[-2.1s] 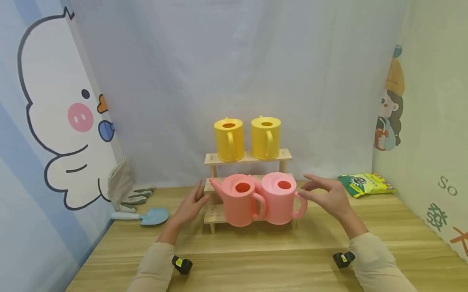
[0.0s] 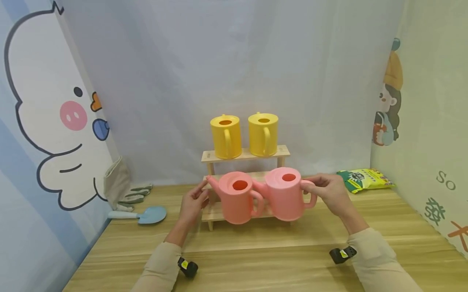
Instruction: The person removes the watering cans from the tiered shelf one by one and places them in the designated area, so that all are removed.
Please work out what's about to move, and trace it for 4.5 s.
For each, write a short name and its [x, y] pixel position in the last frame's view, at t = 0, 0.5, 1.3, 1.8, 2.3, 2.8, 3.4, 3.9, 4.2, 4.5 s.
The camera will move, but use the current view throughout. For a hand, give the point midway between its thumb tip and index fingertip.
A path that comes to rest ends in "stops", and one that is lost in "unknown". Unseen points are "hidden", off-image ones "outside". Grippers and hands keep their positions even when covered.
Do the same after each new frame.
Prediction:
light pink watering can: [284, 194] [304, 179] [336, 164] [315, 174] [304, 179] [301, 176] stops
right hand: [296, 181] [319, 173] [344, 160] [318, 173] [305, 178] [301, 175] [300, 174] [308, 166] [299, 163] [284, 165]

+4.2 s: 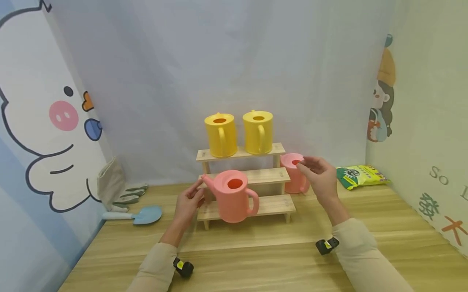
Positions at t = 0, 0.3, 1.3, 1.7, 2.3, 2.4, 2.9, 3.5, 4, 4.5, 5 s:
coral pink watering can: [232, 196] [232, 196] [232, 196] [232, 196] [231, 197] [231, 197] [233, 198] [234, 196] [243, 182] [279, 158] [304, 146]
right hand: [294, 161] [279, 163] [249, 186] [245, 189] [243, 190] [243, 191] [245, 190] [244, 189] [258, 176] [291, 155] [314, 146]

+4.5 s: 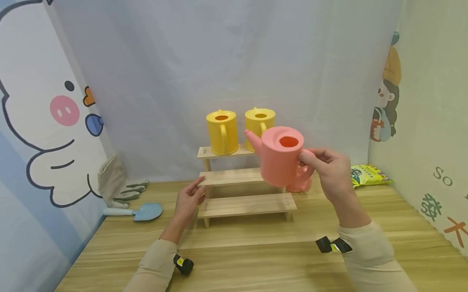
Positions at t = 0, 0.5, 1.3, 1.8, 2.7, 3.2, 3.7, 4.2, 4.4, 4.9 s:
coral pink watering can: [281, 157] [307, 145] [334, 149] [334, 159] [325, 173] stops
right hand: [294, 154] [317, 145] [336, 149] [333, 160] [323, 172] [322, 169] [322, 169] [325, 168] [329, 165] [318, 154]

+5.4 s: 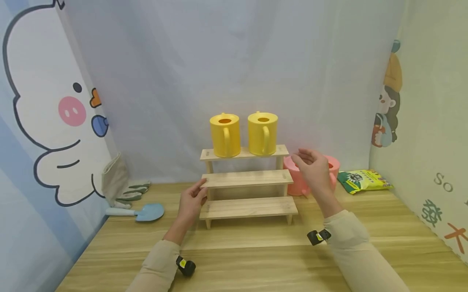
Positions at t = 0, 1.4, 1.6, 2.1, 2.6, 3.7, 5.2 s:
yellow watering can: [263, 133] [260, 134] [260, 133] [260, 134] [260, 133] [287, 141] [315, 182]
right hand: [288, 152] [257, 131] [259, 130] [262, 132] [263, 133] [295, 139] [323, 184]

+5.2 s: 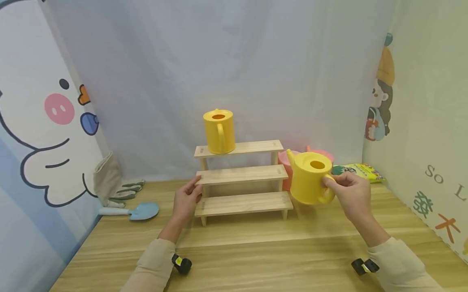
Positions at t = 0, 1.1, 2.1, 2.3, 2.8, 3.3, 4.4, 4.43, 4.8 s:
yellow watering can: [310, 178] [308, 194] stops
right hand: [318, 179] [313, 189] [312, 198] [312, 198] [312, 198] [315, 190] [283, 158] [281, 157] [266, 151]

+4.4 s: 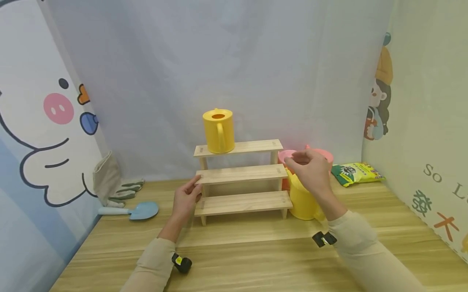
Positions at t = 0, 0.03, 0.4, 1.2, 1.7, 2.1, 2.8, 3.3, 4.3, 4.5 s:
yellow watering can: [219, 131] [219, 131] [219, 131] [219, 131] [219, 131] [217, 131] [217, 133] [218, 134] [255, 136] [275, 140]
right hand: [282, 157] [281, 156] [266, 151] [225, 138] [217, 134] [216, 129] [221, 129] [225, 130] [265, 136] [284, 139]

